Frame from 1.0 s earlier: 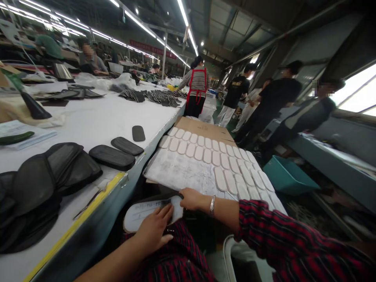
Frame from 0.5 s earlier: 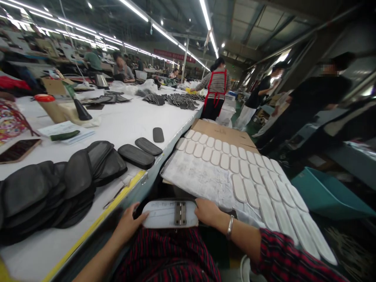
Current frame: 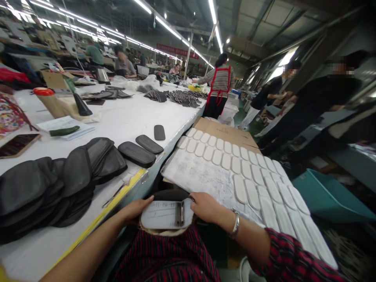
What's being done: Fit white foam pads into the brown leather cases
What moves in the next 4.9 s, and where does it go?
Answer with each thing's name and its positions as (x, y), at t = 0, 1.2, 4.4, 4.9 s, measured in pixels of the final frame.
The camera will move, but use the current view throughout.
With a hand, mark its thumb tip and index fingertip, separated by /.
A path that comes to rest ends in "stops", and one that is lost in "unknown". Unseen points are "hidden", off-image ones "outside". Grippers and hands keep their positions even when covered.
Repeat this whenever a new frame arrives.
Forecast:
left hand: (156, 197)/(155, 211) (156, 197)/(149, 203) unknown
right hand: (193, 204)/(190, 203) (186, 198)/(188, 203) (201, 211)/(203, 219) (200, 209)/(205, 218)

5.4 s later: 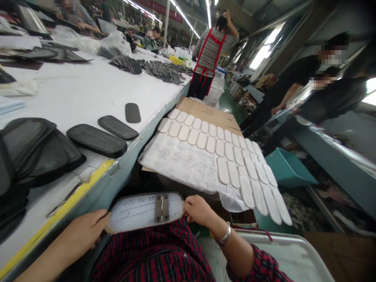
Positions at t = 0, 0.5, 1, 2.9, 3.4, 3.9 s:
brown leather case on hinged plastic form: (146, 211) (153, 211) (155, 210) (149, 211) (148, 211) (151, 213)
right hand: (188, 207)/(188, 213) (185, 204)/(189, 211) (186, 203)/(190, 211) (188, 207)/(188, 213) (180, 196)/(180, 197) (181, 193)/(181, 201)

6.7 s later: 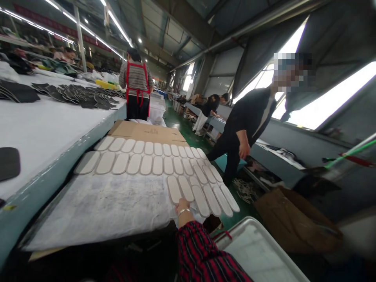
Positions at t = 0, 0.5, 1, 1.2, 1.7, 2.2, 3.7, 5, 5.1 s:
white oval foam pad: (174, 189) (136, 217) outside outside (71, 231) outside outside outside outside

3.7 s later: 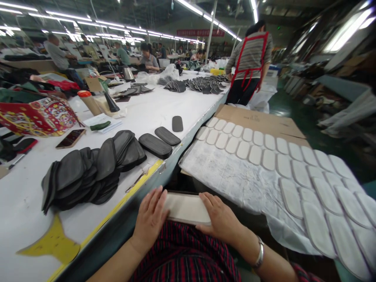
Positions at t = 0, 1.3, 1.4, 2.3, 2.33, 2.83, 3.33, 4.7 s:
left hand: (167, 209)/(166, 194) (190, 218)/(208, 212) (190, 218)/(208, 212) (192, 221)/(208, 215) (192, 221)/(208, 215) (196, 233)/(209, 215) (155, 199)/(155, 202) (162, 199)/(160, 196)
right hand: (199, 227)/(199, 195) (210, 222)/(212, 231) (210, 223)/(213, 231) (223, 210)/(221, 217) (223, 211)/(221, 217) (213, 210)/(219, 216) (212, 208)/(217, 215) (213, 209)/(217, 212)

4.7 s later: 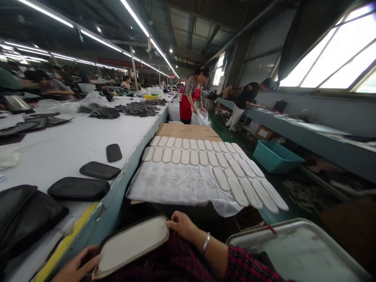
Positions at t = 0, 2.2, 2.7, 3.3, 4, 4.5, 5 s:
brown leather case on hinged plastic form: (133, 247) (137, 236) (152, 222) (135, 243) (137, 243) (139, 243) (133, 244)
white oval foam pad: (133, 245) (138, 236) (154, 223) (136, 241) (139, 241) (141, 241) (134, 242)
right hand: (166, 224)/(171, 224) (168, 229)/(172, 225) (167, 229)/(171, 224) (169, 201)/(165, 209) (154, 209)/(151, 222) (152, 216)/(149, 225) (139, 220)/(138, 230)

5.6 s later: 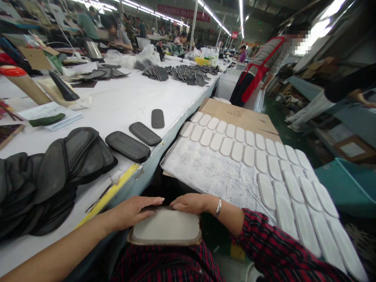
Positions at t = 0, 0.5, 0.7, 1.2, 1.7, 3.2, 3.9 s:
brown leather case on hinged plastic form: (165, 226) (165, 227) (165, 228) (166, 227) (168, 227) (154, 224) (154, 224)
white oval foam pad: (166, 225) (165, 226) (165, 227) (165, 226) (168, 230) (153, 228) (143, 226)
left hand: (155, 214)/(166, 201) (151, 214)/(161, 211) (145, 215)/(156, 206) (139, 214)/(152, 208) (155, 243)/(163, 223) (148, 239)/(132, 208) (139, 234)/(135, 209)
right hand: (172, 211)/(170, 216) (165, 208)/(162, 214) (161, 207)/(161, 213) (153, 208)/(153, 213) (175, 214)/(171, 206) (163, 252)/(166, 200) (142, 243)/(148, 195)

